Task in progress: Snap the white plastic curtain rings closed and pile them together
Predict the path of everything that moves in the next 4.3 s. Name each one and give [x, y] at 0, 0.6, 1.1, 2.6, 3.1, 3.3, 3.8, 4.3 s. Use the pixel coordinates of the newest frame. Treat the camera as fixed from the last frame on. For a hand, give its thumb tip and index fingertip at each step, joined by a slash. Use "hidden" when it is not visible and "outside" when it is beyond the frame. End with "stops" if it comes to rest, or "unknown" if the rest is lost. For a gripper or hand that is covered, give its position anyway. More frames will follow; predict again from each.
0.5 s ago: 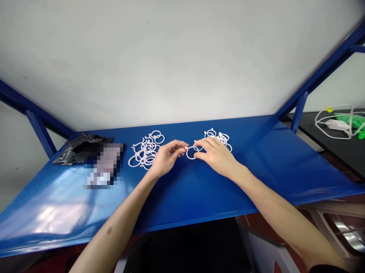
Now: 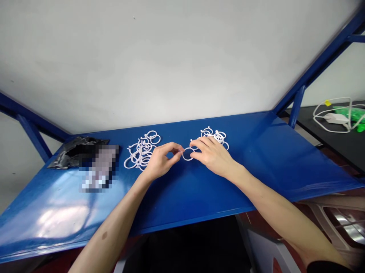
white plastic curtain ring: [155, 140] [155, 140] [180, 140] hidden hidden hidden hidden hidden
white plastic curtain ring: [152, 135] [152, 135] [152, 135] [156, 140] [185, 149] [187, 149] [189, 157] [195, 147]
left hand: [182, 152]/[183, 152] [156, 140]/[156, 138] [178, 147]/[179, 148] [165, 145]/[166, 140] [187, 156]/[191, 157] [187, 154]/[189, 154] [186, 151]/[187, 154] [178, 147]/[178, 144]
right hand: [196, 152]/[194, 156] [209, 140]/[206, 138] [192, 146]/[189, 139] [209, 131]/[207, 130] [190, 147]/[188, 148] [193, 145]/[188, 140] [189, 153]/[185, 153] [198, 138]/[195, 138]

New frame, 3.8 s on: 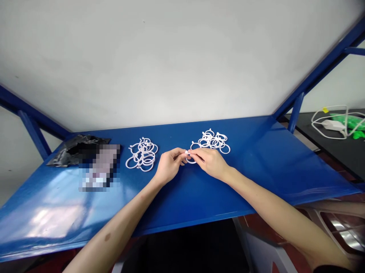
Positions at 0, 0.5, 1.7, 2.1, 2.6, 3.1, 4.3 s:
white plastic curtain ring: [192, 158] [197, 148] hidden hidden hidden hidden hidden
white plastic curtain ring: hidden hidden hidden [184, 156] [192, 154] [190, 158] hidden
left hand: [187, 153]/[189, 155] [180, 148]/[180, 145] [158, 144]/[160, 142] [184, 148]/[182, 149] [186, 149]/[188, 150] [186, 154]/[189, 156] [155, 143]/[155, 143]
right hand: [191, 155]/[187, 155] [200, 140]/[197, 140] [195, 146]/[192, 141] [181, 168]/[183, 156] [195, 148]/[190, 147] [190, 156]/[186, 157] [203, 138]/[200, 135]

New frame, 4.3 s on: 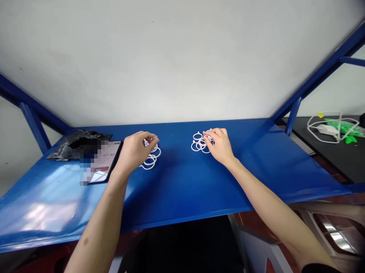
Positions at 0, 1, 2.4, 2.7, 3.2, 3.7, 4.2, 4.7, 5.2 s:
white plastic curtain ring: [152, 144] [190, 157] hidden hidden hidden hidden hidden hidden hidden
white plastic curtain ring: hidden hidden [185, 158] [190, 150] [189, 158] [191, 156] [213, 139] hidden hidden
white plastic curtain ring: hidden hidden hidden [147, 145] [147, 145] [147, 145] [166, 146] [186, 147] [191, 151]
left hand: [158, 140]/[157, 140] [187, 151]/[186, 151] [185, 154]/[186, 154] [188, 153]/[185, 151] [187, 153]/[186, 157] [187, 154]/[188, 157] [152, 145]/[149, 148] [184, 155]/[183, 156] [191, 159]/[191, 156]
right hand: [204, 137]/[202, 134] [190, 153]/[187, 154] [186, 158]/[180, 147] [193, 148]/[188, 140] [189, 153]/[185, 154] [190, 153]/[186, 154] [209, 135]/[207, 132] [192, 149]/[188, 145] [193, 150]/[191, 148]

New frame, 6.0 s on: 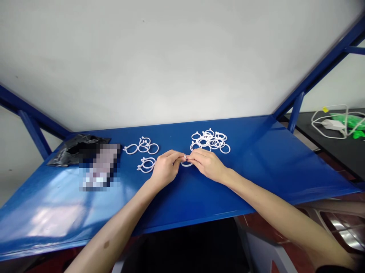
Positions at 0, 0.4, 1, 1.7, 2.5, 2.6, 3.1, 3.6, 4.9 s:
white plastic curtain ring: [186, 161] [195, 149] hidden hidden hidden hidden hidden hidden hidden
white plastic curtain ring: [153, 149] [153, 149] [168, 144] [187, 153] [189, 159] [197, 148] hidden hidden hidden
white plastic curtain ring: [148, 163] [148, 163] [148, 163] [148, 163] [148, 163] [149, 163] [155, 161] [166, 153] [188, 158]
left hand: [181, 155]/[186, 159] [179, 150]/[176, 147] [170, 147]/[169, 150] [183, 152]/[181, 149] [182, 156]/[183, 159] [171, 155]/[174, 153] [155, 155]/[157, 157] [164, 148]/[160, 154] [184, 151]/[184, 155]
right hand: [189, 160]/[187, 163] [196, 144]/[195, 146] [206, 137]/[202, 135] [191, 152]/[187, 148] [191, 155]/[188, 154] [199, 145]/[195, 144] [206, 148]/[205, 150] [202, 144]/[199, 145] [191, 154]/[190, 154]

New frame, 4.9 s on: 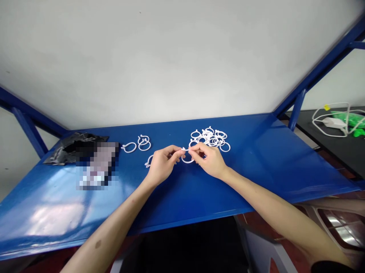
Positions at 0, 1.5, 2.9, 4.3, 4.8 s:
white plastic curtain ring: [151, 161] [171, 158] [186, 154] [193, 152] hidden
white plastic curtain ring: [144, 146] [144, 146] [144, 146] [144, 146] [161, 148]
left hand: [184, 149]/[183, 154] [169, 154]/[170, 154] [186, 151]/[182, 151] [180, 149]/[179, 148] [151, 146]/[152, 145]
right hand: [190, 152]/[189, 153] [200, 140]/[197, 136] [189, 152]/[188, 151] [195, 145]/[193, 147] [219, 131]/[220, 132]

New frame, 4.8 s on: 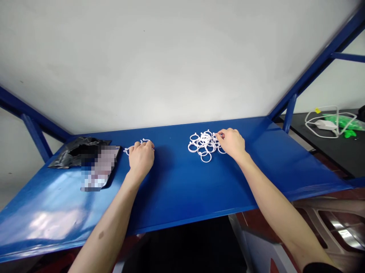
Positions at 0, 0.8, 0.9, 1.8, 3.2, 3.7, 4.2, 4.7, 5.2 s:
white plastic curtain ring: [162, 151] [186, 155] [188, 157] [190, 159] hidden hidden hidden hidden hidden
white plastic curtain ring: [146, 143] [146, 143] [146, 143] [146, 143] [152, 144] [177, 144] [187, 148] [186, 156] [188, 159]
left hand: [152, 149]/[153, 148] [186, 157]/[187, 154] [185, 154]/[185, 147] [187, 155]/[186, 157] [154, 147]/[153, 147] [177, 150]/[177, 152] [184, 156]/[186, 152] [184, 152]/[185, 155] [185, 157]/[187, 161]
right hand: [217, 134]/[218, 135] [189, 153]/[186, 151] [188, 156]/[184, 153] [190, 155]/[189, 158] [216, 130]/[215, 132] [201, 139]/[198, 139] [193, 149]/[189, 145] [190, 154]/[184, 153] [188, 157]/[187, 160]

